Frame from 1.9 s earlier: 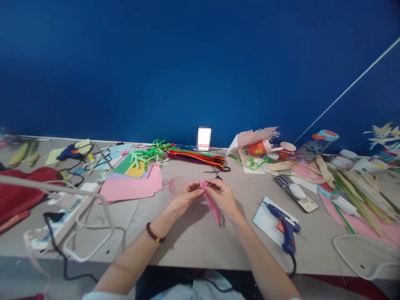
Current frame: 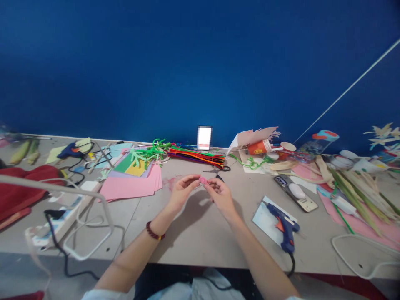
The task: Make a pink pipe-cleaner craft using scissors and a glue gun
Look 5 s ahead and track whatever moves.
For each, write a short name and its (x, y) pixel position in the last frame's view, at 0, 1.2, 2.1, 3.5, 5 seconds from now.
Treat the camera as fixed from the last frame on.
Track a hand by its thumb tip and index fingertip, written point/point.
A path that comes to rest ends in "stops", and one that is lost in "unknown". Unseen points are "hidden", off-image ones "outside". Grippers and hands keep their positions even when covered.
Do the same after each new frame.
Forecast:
left hand: (199, 182)/(199, 176) (199, 182)/(201, 180) (202, 186)/(204, 184) (201, 185)/(202, 179) (200, 184)/(201, 178)

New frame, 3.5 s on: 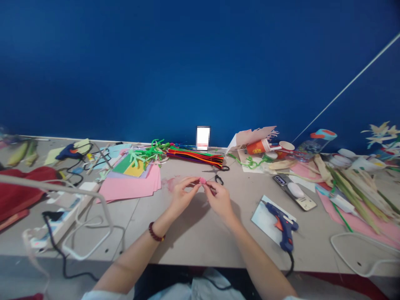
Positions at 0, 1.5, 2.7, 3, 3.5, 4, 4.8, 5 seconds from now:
pink pipe-cleaner craft with a rounded head: (204, 182) (203, 182) (204, 185) (202, 185) (203, 185) (200, 185) (200, 190) (199, 191)
left hand: (200, 184)/(201, 179) (199, 184)/(200, 178) (200, 186)/(204, 184) (201, 186)/(202, 183) (202, 186)/(201, 182) (193, 178)/(197, 177) (199, 184)/(199, 184) (198, 184)/(200, 184)

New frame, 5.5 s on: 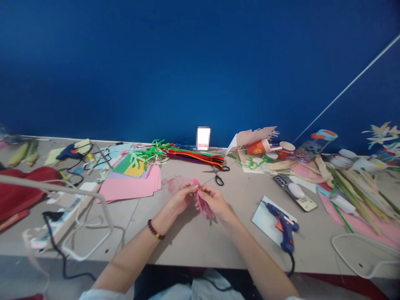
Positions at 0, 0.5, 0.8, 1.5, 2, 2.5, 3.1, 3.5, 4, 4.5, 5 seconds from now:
pink pipe-cleaner craft with a rounded head: (199, 193) (199, 181) (200, 181) (202, 184) stops
left hand: (198, 186)/(198, 187) (199, 184)/(197, 174) (198, 183)/(198, 175) (201, 186)/(202, 181) (200, 185)/(202, 178) (199, 186)/(202, 179) (199, 188)/(205, 181) (200, 187)/(204, 180) (203, 188)/(203, 181) stops
right hand: (198, 191)/(198, 194) (203, 189)/(201, 189) (204, 188)/(201, 187) (206, 185)/(202, 184) (206, 184)/(204, 183) (206, 185)/(203, 183) (207, 187)/(201, 186) (207, 186)/(202, 184) (206, 188)/(202, 187) (208, 186)/(203, 185) (204, 187)/(202, 185)

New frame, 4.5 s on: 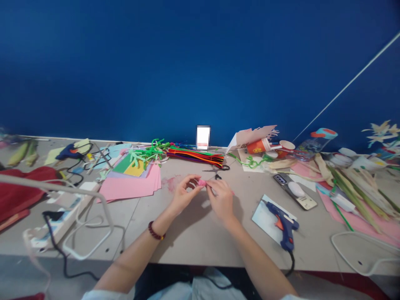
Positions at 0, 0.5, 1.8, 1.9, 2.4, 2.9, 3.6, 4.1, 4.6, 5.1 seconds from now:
left hand: (202, 185)/(201, 178) (199, 183)/(200, 178) (198, 186)/(201, 184) (197, 187)/(201, 184) (198, 186)/(200, 183) (199, 185)/(200, 185) (199, 184)/(200, 179) (194, 177)/(195, 174) (201, 184)/(203, 181) (199, 185)/(199, 186)
right hand: (208, 185)/(203, 184) (204, 186)/(202, 184) (205, 187)/(202, 186) (205, 187)/(201, 186) (205, 187)/(201, 186) (205, 187)/(202, 187) (206, 186)/(202, 183) (202, 186)/(200, 187) (202, 186)/(202, 186) (198, 188)/(197, 192)

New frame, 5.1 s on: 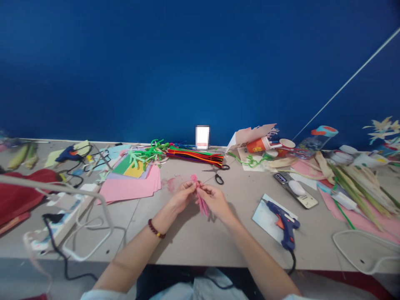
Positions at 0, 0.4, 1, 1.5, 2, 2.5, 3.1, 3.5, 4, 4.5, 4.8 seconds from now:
pink pipe-cleaner craft with a rounded head: (199, 188) (200, 188) (196, 188) (200, 190) (205, 186) (205, 184) (205, 162) (216, 158) (211, 158) stops
left hand: (198, 185)/(199, 186) (199, 184)/(204, 185) (197, 183)/(198, 186) (203, 188)/(201, 192) (206, 190)/(204, 195) (204, 190)/(201, 193) (203, 167)/(202, 170) (212, 161)/(213, 163) (208, 161)/(207, 165) stops
right hand: (198, 189)/(197, 192) (199, 186)/(197, 196) (202, 186)/(201, 185) (201, 187)/(201, 186) (204, 185)/(204, 187) (203, 186)/(202, 191) (224, 168)/(221, 166) (224, 167)/(222, 166) (221, 166)/(221, 168) (222, 162)/(220, 162) (220, 162)/(219, 162)

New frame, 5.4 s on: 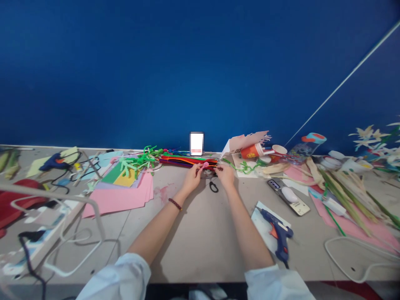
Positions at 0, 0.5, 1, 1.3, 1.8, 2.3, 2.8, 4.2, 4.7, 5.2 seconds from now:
pink pipe-cleaner craft with a rounded head: (205, 166) (204, 165) (204, 165) (205, 165) (205, 166) (205, 166) (206, 167) (195, 166) (198, 159) (183, 170)
single pink pipe cleaner: hidden hidden hidden hidden hidden hidden hidden (229, 163) (237, 203) (195, 180)
left hand: (202, 169)/(203, 171) (202, 168)/(202, 171) (201, 169)/(203, 169) (202, 169)/(202, 170) (202, 169)/(203, 171) (203, 169)/(203, 171) (203, 169)/(204, 171) (198, 169)/(200, 169) (197, 163)/(197, 167) (184, 173)/(185, 176)
right hand: (215, 168)/(214, 169) (217, 169)/(213, 166) (217, 170)/(215, 169) (214, 172)/(212, 172) (211, 173)/(212, 174) (212, 165)/(211, 166) (215, 164)/(214, 164) (257, 156)/(255, 156) (259, 147)/(256, 144) (192, 183)/(191, 180)

